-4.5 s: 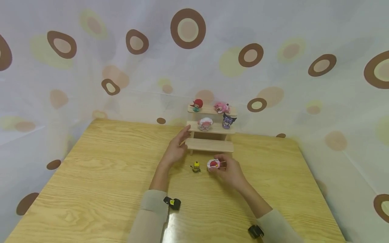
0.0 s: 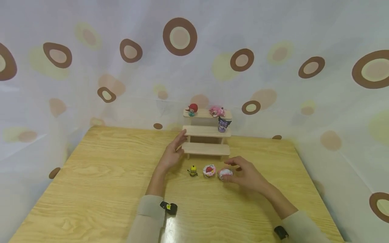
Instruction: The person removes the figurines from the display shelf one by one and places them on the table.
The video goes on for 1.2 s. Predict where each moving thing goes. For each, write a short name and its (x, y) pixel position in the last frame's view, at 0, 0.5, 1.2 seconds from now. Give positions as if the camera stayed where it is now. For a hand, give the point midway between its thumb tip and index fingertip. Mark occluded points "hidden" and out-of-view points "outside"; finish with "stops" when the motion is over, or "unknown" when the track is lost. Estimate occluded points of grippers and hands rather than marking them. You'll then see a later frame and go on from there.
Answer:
right hand: (228, 167) (237, 135) (229, 125)

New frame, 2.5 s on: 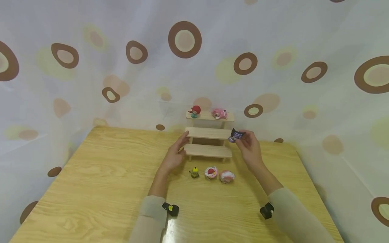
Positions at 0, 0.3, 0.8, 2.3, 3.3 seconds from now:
black and purple figurine: (235, 136) (239, 144) (242, 167) (242, 179) (243, 179)
right hand: (241, 136) (244, 144) (248, 165) (245, 177) (241, 141)

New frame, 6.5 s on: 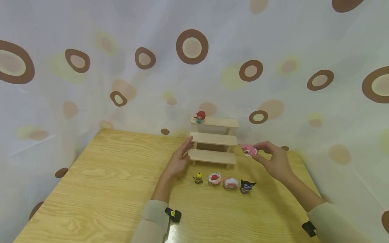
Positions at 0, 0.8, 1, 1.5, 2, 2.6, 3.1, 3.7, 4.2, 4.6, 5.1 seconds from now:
bright pink figurine: (249, 151) (263, 182) (261, 185) (260, 188) (259, 189) (259, 189) (259, 189) hidden hidden hidden hidden
right hand: (255, 150) (268, 180) (265, 183) (263, 185) (265, 169) (248, 142) (234, 131) (220, 125) (212, 121) (209, 118) (207, 117)

